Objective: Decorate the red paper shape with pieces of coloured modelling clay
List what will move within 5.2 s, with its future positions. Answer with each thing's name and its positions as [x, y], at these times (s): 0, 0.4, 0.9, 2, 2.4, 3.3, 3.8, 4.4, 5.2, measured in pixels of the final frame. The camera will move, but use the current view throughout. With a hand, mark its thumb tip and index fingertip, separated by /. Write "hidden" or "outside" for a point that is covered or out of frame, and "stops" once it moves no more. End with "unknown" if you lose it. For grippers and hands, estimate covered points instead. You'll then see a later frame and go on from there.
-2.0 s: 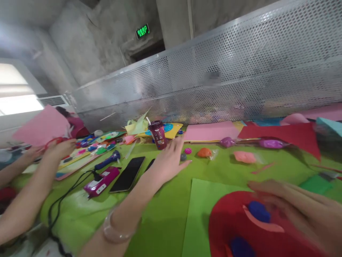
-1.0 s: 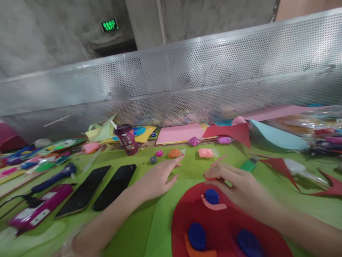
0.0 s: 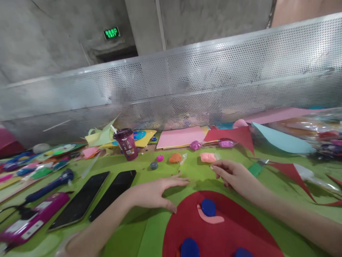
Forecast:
small red clay piece: hidden [215, 169] [220, 160] [218, 172] [210, 178] [211, 188] [210, 186] [210, 181] [204, 180]
left hand: [180, 214]/[192, 181] [171, 226]/[190, 185] [180, 195]/[188, 177] [193, 197]/[194, 193] [193, 195]/[193, 193] [192, 196]/[191, 193] [183, 178]/[183, 175] [191, 182]/[193, 169] [204, 177]/[196, 160]
right hand: [213, 165]/[213, 171] [212, 169]/[212, 168] [218, 158]/[217, 159] [210, 173]/[205, 166] [208, 180]/[201, 174] [205, 191]/[205, 190] unknown

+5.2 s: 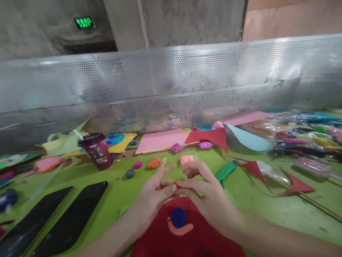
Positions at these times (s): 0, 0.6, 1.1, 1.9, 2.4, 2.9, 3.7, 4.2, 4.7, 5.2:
small red clay piece: [178, 187] [178, 184] [179, 188] [178, 194] [178, 184] [179, 198] [180, 208] [180, 216] [192, 183] [191, 177]
left hand: [178, 184]/[173, 164] [175, 185]/[171, 171] [177, 187]/[175, 176] [177, 194]/[171, 179] [173, 186]/[171, 174] [179, 196]/[174, 178] [181, 201]/[185, 180] [182, 214]/[180, 183] [172, 192]/[179, 177] [166, 163]/[170, 150]
right hand: [184, 184]/[175, 186] [187, 173]/[185, 176] [184, 186]/[184, 191] [183, 190]/[178, 196] [186, 182]/[185, 187] [181, 198]/[178, 197] [182, 202]/[171, 198] [177, 223]/[171, 210] [192, 182]/[185, 180] [193, 178]/[186, 176]

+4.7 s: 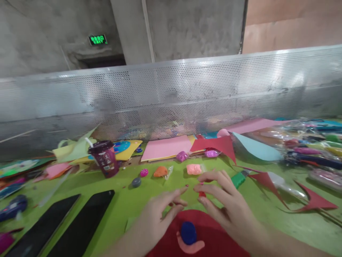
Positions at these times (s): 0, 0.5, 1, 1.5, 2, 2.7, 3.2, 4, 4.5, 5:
small red clay piece: [202, 194] [201, 188] [197, 180] hidden hidden hidden hidden hidden hidden hidden
orange clay in plastic wrapper: [161, 172] [165, 172] [169, 172] [173, 172] [189, 182] [190, 185] [189, 180] [187, 180] stops
left hand: [181, 203]/[187, 187] [173, 172]/[176, 159] [162, 173]/[167, 158] [177, 176]/[169, 166] [197, 193]/[186, 173] [197, 194]/[187, 172] [197, 195]/[190, 172] [178, 240]/[187, 173] [180, 237]/[188, 173] [179, 236]/[191, 179]
right hand: [202, 194]/[195, 192] [202, 189]/[196, 187] [202, 179]/[193, 176] [202, 182]/[195, 185] [194, 186]/[199, 200] [194, 187]/[195, 201] [197, 191]/[201, 202] [201, 186]/[191, 187] [198, 191]/[190, 195] [199, 197]/[192, 205]

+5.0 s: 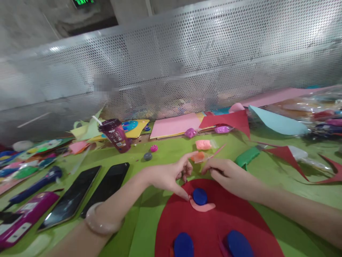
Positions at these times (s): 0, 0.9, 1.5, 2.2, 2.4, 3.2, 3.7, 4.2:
green utility knife: [247, 157] [247, 157] [247, 157] [247, 157] [247, 157] [247, 157] [247, 157] [239, 161]
left hand: [192, 201]/[202, 154] [191, 200]/[201, 156] [191, 200]/[201, 156] [191, 199]/[201, 157] [191, 199]/[202, 157] [197, 178]/[201, 150] [217, 173]/[208, 147] [188, 153]/[184, 142]
right hand: [211, 170]/[203, 176] [210, 173]/[204, 181] [210, 174]/[204, 182] [210, 175]/[205, 183] [211, 175]/[204, 183] [206, 172]/[202, 168] [208, 177]/[195, 152] [251, 154]/[237, 158]

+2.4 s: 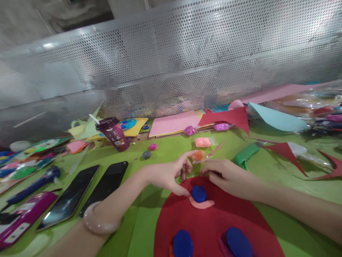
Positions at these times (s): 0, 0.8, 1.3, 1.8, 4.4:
green utility knife: [247, 154] [247, 154] [247, 154] [238, 158] [234, 184]
left hand: [190, 197]/[201, 154] [196, 175]/[200, 147] [216, 170]/[207, 144] [187, 150]/[183, 140] [186, 154]/[185, 146]
right hand: [210, 172]/[204, 181] [205, 169]/[201, 166] [207, 174]/[194, 150] [250, 151]/[236, 155] [214, 193]/[210, 195]

